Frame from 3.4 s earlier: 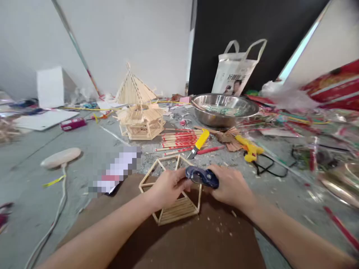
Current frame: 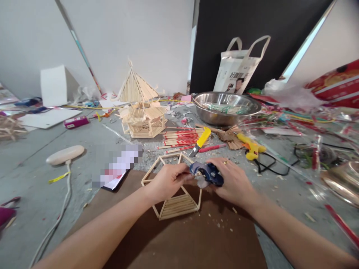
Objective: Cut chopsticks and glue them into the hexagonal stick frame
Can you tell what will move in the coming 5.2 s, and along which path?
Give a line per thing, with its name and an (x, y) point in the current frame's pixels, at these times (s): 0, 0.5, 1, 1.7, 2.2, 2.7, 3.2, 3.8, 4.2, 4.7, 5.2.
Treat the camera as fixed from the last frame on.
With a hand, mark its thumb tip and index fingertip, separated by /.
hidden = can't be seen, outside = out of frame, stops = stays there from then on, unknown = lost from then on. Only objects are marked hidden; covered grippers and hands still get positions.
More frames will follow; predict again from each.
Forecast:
blue-handled cutter: (211, 174) (210, 177) (210, 177) (245, 150) (238, 143) (249, 163) (239, 173) (226, 134) (208, 154) (205, 159) (205, 159)
short chopstick piece: (192, 176) (191, 177) (190, 177) (194, 174) (191, 158) (178, 154) (158, 173) (182, 145) (192, 153) (190, 157) (190, 158)
left hand: (191, 175)/(188, 182) (189, 177)/(189, 182) (189, 177)/(190, 182) (191, 175)/(190, 182) (192, 157)/(192, 164) (177, 158)/(176, 165) (160, 177)/(161, 182) (181, 148)/(181, 154) (188, 156)/(189, 158) (189, 159)/(192, 158) (189, 160)/(190, 162)
right hand: (211, 180)/(206, 165) (209, 182)/(206, 169) (209, 184)/(206, 170) (236, 149)/(230, 149) (236, 136)/(222, 137) (248, 153)/(234, 158) (237, 165)/(227, 169) (220, 142)/(220, 131) (207, 159)/(204, 148) (205, 164)/(203, 152) (204, 164)/(203, 153)

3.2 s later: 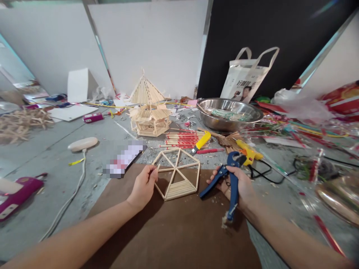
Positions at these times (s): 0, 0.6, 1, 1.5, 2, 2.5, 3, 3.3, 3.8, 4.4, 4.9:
blue-handled cutter: (229, 173) (220, 137) (204, 154) (201, 159) (201, 159) (201, 159) (201, 160) (201, 160) (201, 159) (211, 148) (209, 151)
short chopstick piece: (156, 166) (179, 143) (189, 152) (186, 155) (186, 156) (186, 156) (186, 156) (186, 157) (186, 157) (189, 162) (184, 176)
left hand: (158, 169)/(159, 174) (178, 145)/(177, 151) (185, 154)/(186, 156) (185, 157)/(188, 156) (185, 157)/(186, 160) (185, 157)/(186, 160) (185, 158)/(187, 159) (185, 158)/(187, 161) (185, 158)/(187, 158) (187, 162)/(185, 166) (183, 176)/(182, 179)
right hand: (228, 166)/(218, 169) (214, 144)/(215, 134) (202, 159)/(201, 149) (200, 163)/(200, 153) (199, 163)/(199, 154) (199, 164)/(200, 154) (198, 163)/(199, 155) (200, 164)/(200, 157) (199, 164)/(201, 158) (209, 152)/(214, 143) (207, 155)/(212, 148)

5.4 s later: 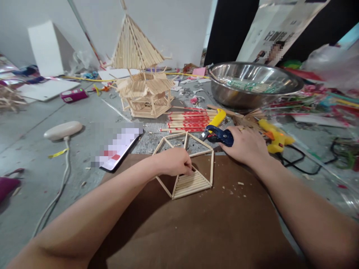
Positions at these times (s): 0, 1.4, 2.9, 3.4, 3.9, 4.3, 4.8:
blue-handled cutter: (223, 137) (221, 144) (220, 146) (219, 145) (217, 144) (217, 143) (229, 131)
short chopstick piece: (191, 172) (197, 144) (197, 145) (196, 144) (195, 144) (194, 143) (199, 144)
left hand: (193, 173)/(189, 175) (197, 144)/(193, 152) (198, 146)/(194, 151) (196, 146)/(194, 150) (197, 144)/(192, 150) (197, 143)/(192, 149) (198, 145)/(194, 154)
right hand: (220, 143)/(228, 133) (218, 150)/(216, 139) (218, 152)/(215, 142) (216, 152)/(215, 144) (213, 152)/(215, 144) (214, 151)/(216, 142) (223, 138)/(229, 128)

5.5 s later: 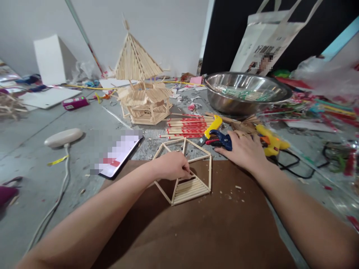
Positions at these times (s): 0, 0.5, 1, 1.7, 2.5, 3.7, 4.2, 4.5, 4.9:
blue-handled cutter: (223, 140) (232, 148) stops
short chopstick piece: (192, 176) (190, 177) (190, 177) (194, 178) (198, 169) (198, 162) (193, 174) (193, 177) (193, 180)
left hand: (190, 177)/(188, 178) (191, 178)/(190, 180) (191, 179)/(190, 179) (193, 182)/(192, 181) (196, 170)/(194, 172) (196, 165)/(195, 167) (195, 175)/(192, 176) (193, 180)/(190, 181) (191, 181)/(190, 181)
right hand: (216, 148)/(228, 133) (208, 153)/(207, 142) (200, 168)/(199, 169) (200, 176)/(199, 178) (203, 167)/(200, 169) (201, 160)/(200, 156) (199, 171)/(199, 173) (198, 174)/(198, 174) (197, 178)/(197, 179)

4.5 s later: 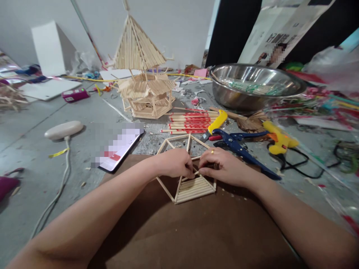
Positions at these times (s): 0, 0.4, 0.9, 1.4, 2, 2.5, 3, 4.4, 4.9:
short chopstick piece: (195, 173) (195, 176) (195, 176) (191, 177) (192, 177) (191, 175) (187, 148) (235, 141) (288, 188)
yellow hot glue gun: (281, 137) (281, 137) (281, 137) (281, 137) (281, 137) (284, 133) (298, 93) hidden hidden
left hand: (195, 177)/(192, 177) (193, 177)/(192, 178) (193, 178)/(191, 177) (194, 178)/(191, 178) (193, 179)/(189, 179) (191, 176)/(187, 177) (189, 150)/(184, 154) (239, 138)/(241, 146) (298, 206)/(320, 209)
right hand: (201, 170)/(200, 170) (200, 175)/(200, 176) (200, 175)/(200, 177) (204, 168)/(204, 171) (261, 121)/(259, 123) (271, 133)/(294, 128) (271, 112)/(280, 103) unknown

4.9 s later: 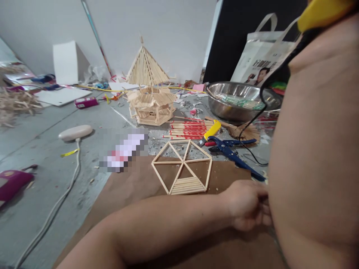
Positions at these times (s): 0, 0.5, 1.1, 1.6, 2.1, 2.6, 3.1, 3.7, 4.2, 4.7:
short chopstick piece: (266, 183) (214, 149) (186, 156) (191, 160) (187, 153) (188, 149) (188, 149) (188, 152) (194, 151) (193, 151)
yellow hot glue gun: hidden (302, 41) (220, 168) (206, 169) (227, 156) (222, 163) (223, 163) (229, 157) (231, 147) (230, 147)
left hand: (274, 198)/(289, 198) (215, 151)/(214, 157) (190, 155)/(185, 158) (190, 162)/(187, 166) (191, 150)/(186, 155) (189, 146)/(187, 150) (191, 146)/(187, 151) (192, 147)/(187, 153) (195, 154)/(189, 158) (194, 154)/(190, 158)

